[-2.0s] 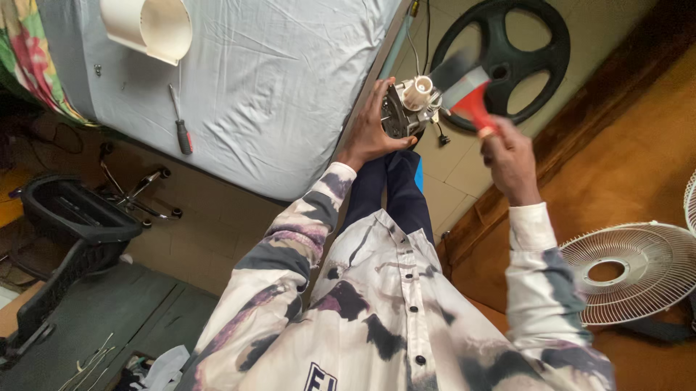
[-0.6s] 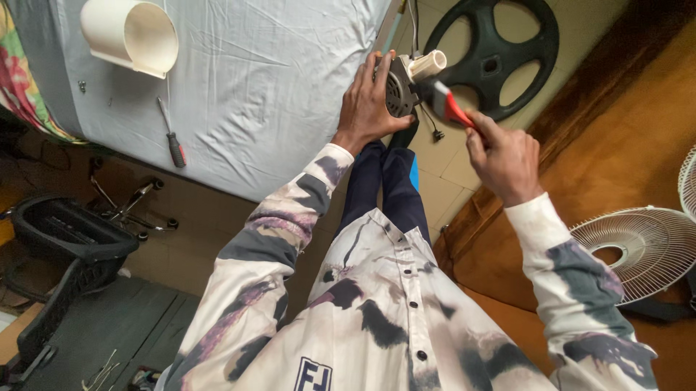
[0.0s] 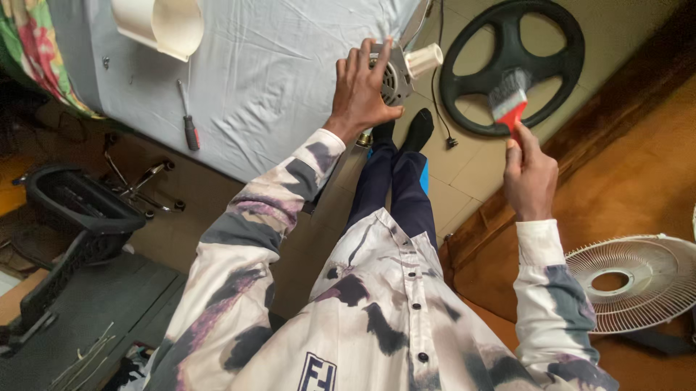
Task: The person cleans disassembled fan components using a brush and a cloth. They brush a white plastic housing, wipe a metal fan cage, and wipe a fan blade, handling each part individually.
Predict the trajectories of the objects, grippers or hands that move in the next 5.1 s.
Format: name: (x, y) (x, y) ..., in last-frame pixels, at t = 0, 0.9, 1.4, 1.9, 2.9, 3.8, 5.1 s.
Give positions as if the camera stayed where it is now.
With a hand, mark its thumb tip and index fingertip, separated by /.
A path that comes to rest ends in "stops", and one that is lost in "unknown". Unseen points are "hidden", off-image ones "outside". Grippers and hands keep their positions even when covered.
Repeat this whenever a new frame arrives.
metal fan motor: (391, 74) (326, 81) stops
red-handled paintbrush: (510, 110) (470, 151) (463, 145) (462, 149) (528, 72) (547, 272) (656, 381)
white plastic motor housing: (159, 22) (159, 22) (159, 22) (186, 59) (328, 69) (492, 294) (597, 206)
left hand: (396, 109)/(385, 39) (316, 73)/(315, 44) (313, 79)/(304, 45) (193, 58)/(166, 51) (333, 56)/(321, 42) (392, 140)/(452, 117) (486, 98)/(526, 60)
right hand: (512, 142)/(520, 125) (480, 167)/(481, 159) (473, 161)/(477, 150) (474, 163)/(474, 153) (534, 130)/(530, 107) (519, 260)/(524, 234) (658, 382)/(657, 384)

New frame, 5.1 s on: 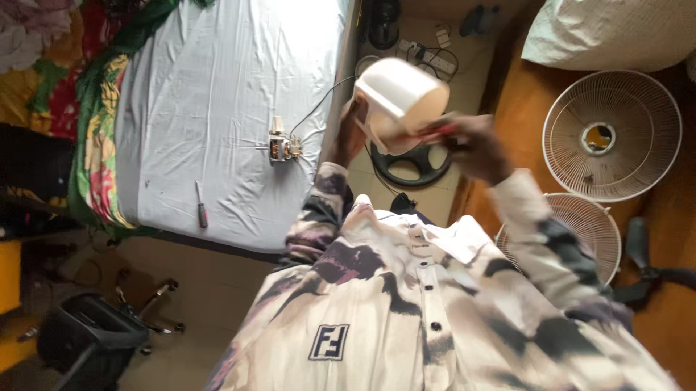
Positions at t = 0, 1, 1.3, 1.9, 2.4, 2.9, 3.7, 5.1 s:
red-handled paintbrush: (433, 130) (470, 120) (438, 111) (402, 107) (424, 97) (424, 116) (442, 143) (445, 130)
white plastic motor housing: (400, 101) (364, 106) (362, 107) (373, 117) (365, 126) (373, 125) (398, 115) (402, 129)
left hand: (357, 97)/(373, 88) (368, 127)/(334, 79) (388, 142)/(336, 76) (392, 161)/(348, 87) (392, 164)/(340, 93) (392, 164)/(349, 94) (392, 143)/(378, 95) (379, 150)/(382, 122)
right hand: (439, 135)/(429, 126) (492, 131)/(497, 126) (444, 124)/(452, 123) (421, 98)/(422, 99) (440, 101)/(439, 96) (452, 110)/(452, 107) (430, 129)/(437, 125) (445, 149)/(449, 141)

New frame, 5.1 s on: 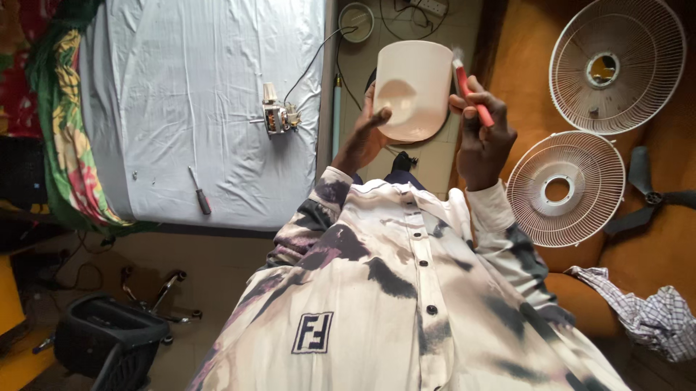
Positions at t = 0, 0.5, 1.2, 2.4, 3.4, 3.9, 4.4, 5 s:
red-handled paintbrush: (465, 85) (429, 103) (420, 113) (424, 100) (427, 124) (443, 122) (479, 71) (434, 99)
white plastic motor housing: (413, 90) (394, 85) (388, 94) (392, 105) (425, 128) (423, 126) (419, 124) (403, 118)
left hand: (389, 119)/(384, 86) (392, 103)/(375, 88) (386, 103)/(376, 93) (365, 122)/(380, 110) (402, 175)/(407, 90) (406, 166)/(404, 89) (401, 166)/(400, 93) (369, 165)/(370, 104)
right hand: (467, 107)/(470, 97) (457, 99)/(464, 90) (440, 138)/(433, 134) (450, 120)/(453, 120) (464, 146)/(453, 140) (486, 129)/(470, 126) (509, 106)/(489, 100) (509, 72)/(489, 67)

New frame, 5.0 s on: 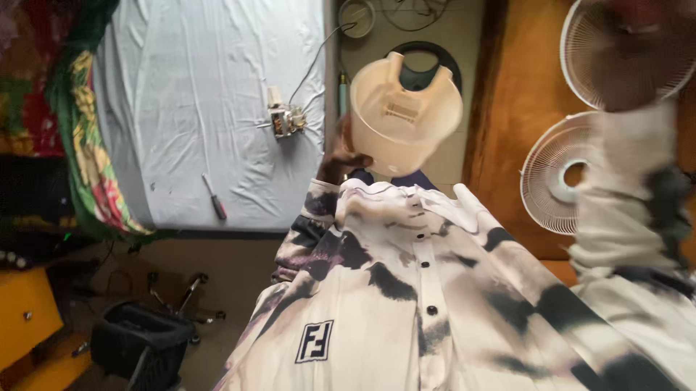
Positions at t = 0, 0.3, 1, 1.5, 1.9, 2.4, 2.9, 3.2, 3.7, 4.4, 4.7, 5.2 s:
red-handled paintbrush: (431, 94) (405, 111) (428, 91) (414, 90) (390, 92) (426, 75) (433, 93) (443, 50) (407, 108) (373, 147) (378, 130) (396, 104)
white plastic motor housing: (405, 114) (407, 121) (412, 104) (417, 87) (420, 80) (428, 89) (435, 82) (429, 80) (416, 110) (376, 155) (370, 137) (375, 137)
left hand: (372, 164)/(371, 102) (373, 167)/(377, 109) (396, 161)/(377, 79) (415, 142)/(366, 72) (387, 102)/(366, 65) (390, 100)/(387, 59) (398, 93)/(390, 68) (399, 96)/(388, 69) (392, 123)/(379, 93) (368, 151)/(365, 136) (354, 134)/(357, 126) (353, 131)/(359, 126)
right hand: (508, 60)/(485, 57) (443, 110)/(438, 98) (451, 106)/(447, 83) (437, 102)/(430, 96) (409, 120)/(402, 101) (436, 94)/(430, 77) (449, 97)/(445, 82) (464, 91)/(461, 71) (423, 119)/(417, 111) (387, 143)/(383, 139) (396, 139)/(392, 131) (405, 115)/(399, 111)

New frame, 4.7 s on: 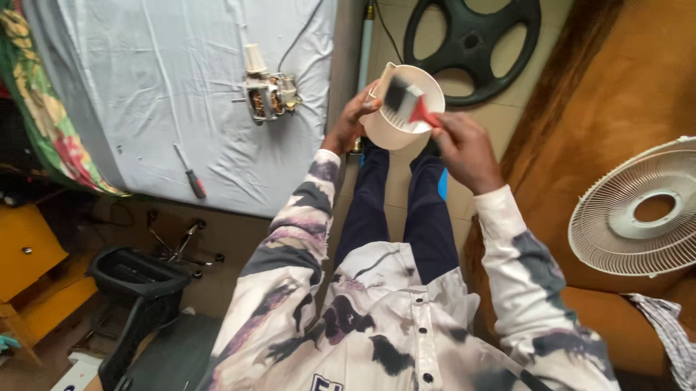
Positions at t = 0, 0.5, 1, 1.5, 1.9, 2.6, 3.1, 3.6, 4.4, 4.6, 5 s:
red-handled paintbrush: (416, 108) (456, 69) (515, 57) (425, 90) (424, 148) (455, 97) (522, 91) (527, 47) (565, 103) (574, 115) (474, 86)
white plastic motor housing: (402, 106) (410, 110) (420, 93) (426, 114) (428, 127) (409, 104) (416, 105) (423, 92) (653, 197) (550, 22) (434, 51)
left hand: (378, 105)/(385, 81) (376, 103)/(388, 82) (374, 108)/(393, 62) (409, 135)/(411, 75) (412, 140)/(413, 90) (428, 132)/(382, 65) (422, 123)/(386, 63) (405, 97)/(392, 78) (476, 245)/(546, 56) (450, 52)/(480, 12) (384, 61)/(421, 53)
right hand: (444, 128)/(441, 113) (468, 93)/(460, 81) (515, 99)/(512, 80) (442, 127)/(435, 117) (449, 140)/(438, 136) (489, 116)/(491, 105) (511, 110)/(512, 100) (525, 94)/(535, 74) (562, 136)/(568, 125) (577, 148)/(586, 133) (518, 101)/(517, 82)

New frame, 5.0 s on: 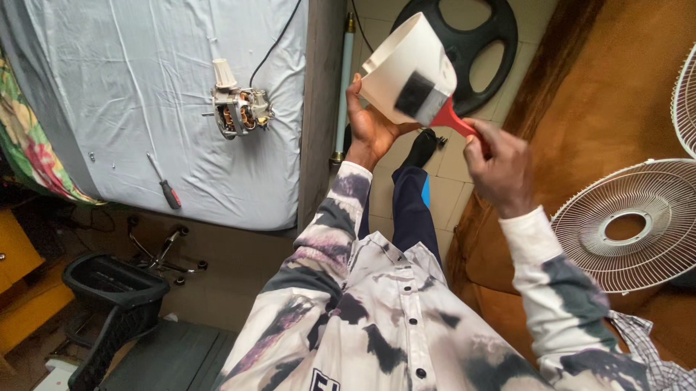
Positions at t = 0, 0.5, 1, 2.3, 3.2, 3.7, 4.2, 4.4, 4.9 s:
red-handled paintbrush: (442, 111) (520, 48) (400, 116) (372, 90) (377, 96) (387, 115) (430, 121) (467, 137) (539, 232)
white plastic motor housing: (408, 72) (362, 74) (352, 55) (207, 24) (182, 22) outside outside stops
left hand: (356, 80)/(396, 72) (311, 95)/(362, 69) (313, 81)/(355, 58) (241, 21)/(201, 12) (211, 40)/(179, 13) (212, 37)/outside (320, 160)/(308, 137) (402, 199)/(406, 176) (445, 170)/(451, 147)
right hand: (483, 129)/(483, 110) (521, 90)/(522, 65) (422, 148)/(425, 131) (393, 114)/(387, 110) (396, 116)/(391, 112) (404, 140)/(402, 134) (427, 151)/(427, 146) (457, 164)/(459, 157) (518, 238)/(509, 238)

